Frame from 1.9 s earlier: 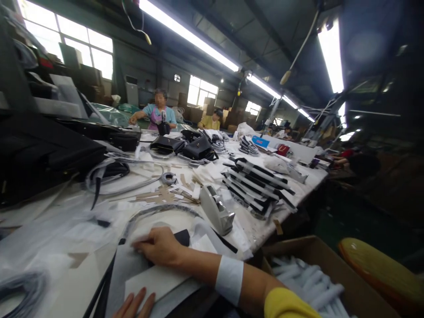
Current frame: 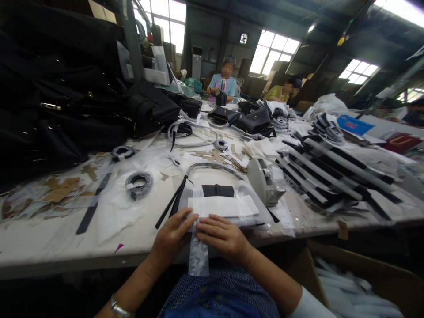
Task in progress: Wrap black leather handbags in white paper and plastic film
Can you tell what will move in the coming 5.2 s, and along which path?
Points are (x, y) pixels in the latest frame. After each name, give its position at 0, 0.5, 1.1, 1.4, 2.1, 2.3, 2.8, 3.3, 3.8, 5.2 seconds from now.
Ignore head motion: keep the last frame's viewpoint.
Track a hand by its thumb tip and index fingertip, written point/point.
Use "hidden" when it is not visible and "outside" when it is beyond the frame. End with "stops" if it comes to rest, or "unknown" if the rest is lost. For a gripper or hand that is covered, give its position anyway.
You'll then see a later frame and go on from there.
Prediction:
translucent white wrapping strip: (199, 241) (197, 242) (196, 241) (196, 238) (198, 236) (199, 238) (199, 235) (199, 233) (197, 242) (199, 251)
left hand: (186, 227)/(196, 216) (189, 228)/(196, 217) (187, 225)/(198, 213) (189, 223)/(198, 213) (187, 228)/(196, 220) (193, 235)/(199, 220) (192, 229)/(198, 222) (191, 222)/(198, 219) (185, 241)/(199, 231) (188, 228)/(201, 225)
right hand: (208, 240)/(197, 238) (200, 233)/(197, 223) (199, 224)/(193, 218) (202, 222)/(200, 215) (207, 230)/(201, 225) (203, 228)/(199, 225) (202, 224)/(201, 223) (203, 225)/(202, 223) (214, 256)/(201, 250) (205, 280)/(196, 276)

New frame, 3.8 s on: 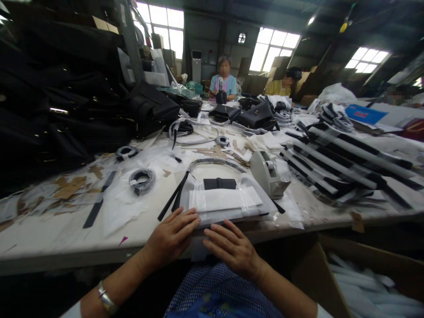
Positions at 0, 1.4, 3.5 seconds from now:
translucent white wrapping strip: (199, 233) (201, 241) (204, 195)
left hand: (187, 233)/(201, 222) (190, 219)/(202, 216) (186, 217)/(204, 203)
right hand: (216, 246)/(203, 241) (208, 269)/(199, 265) (200, 194)/(206, 184)

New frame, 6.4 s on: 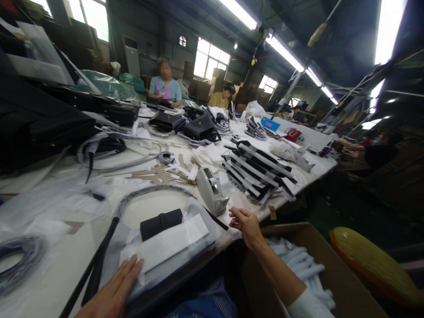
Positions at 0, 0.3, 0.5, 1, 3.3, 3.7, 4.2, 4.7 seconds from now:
translucent white wrapping strip: hidden (132, 258) (132, 257) (132, 259) (136, 256) (126, 267) (136, 271) (131, 262)
right hand: (232, 207)/(229, 212) (229, 208)/(227, 212) (235, 213)/(234, 216) (217, 248)/(206, 249) outside/(84, 317) (130, 262)/(131, 261) (130, 256)/(134, 255) (130, 251)/(136, 241)

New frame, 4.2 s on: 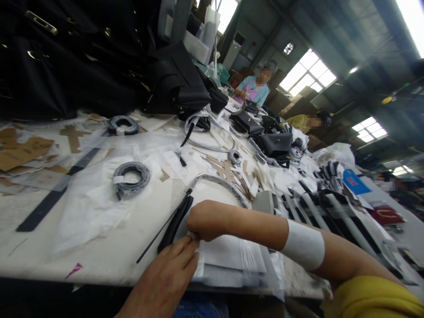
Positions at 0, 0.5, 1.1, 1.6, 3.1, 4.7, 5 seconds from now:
black handbag wrapped in white paper: (222, 251) (222, 251) (222, 251) (222, 251) (222, 251) (222, 249) (217, 224)
translucent white wrapping strip: (197, 254) (197, 243) (196, 240) (197, 237) (198, 242) (195, 242) (189, 225)
left hand: (183, 264)/(202, 254) (182, 264)/(204, 254) (185, 260)/(202, 255) (185, 259)/(203, 256) (190, 264)/(202, 257) (191, 217)/(182, 196) unknown
right hand: (196, 235)/(196, 235) (197, 230)/(201, 224) (196, 228)/(200, 212) (198, 217)/(200, 212) (192, 238)/(195, 196) (267, 247)/(265, 230) (263, 222)/(267, 203)

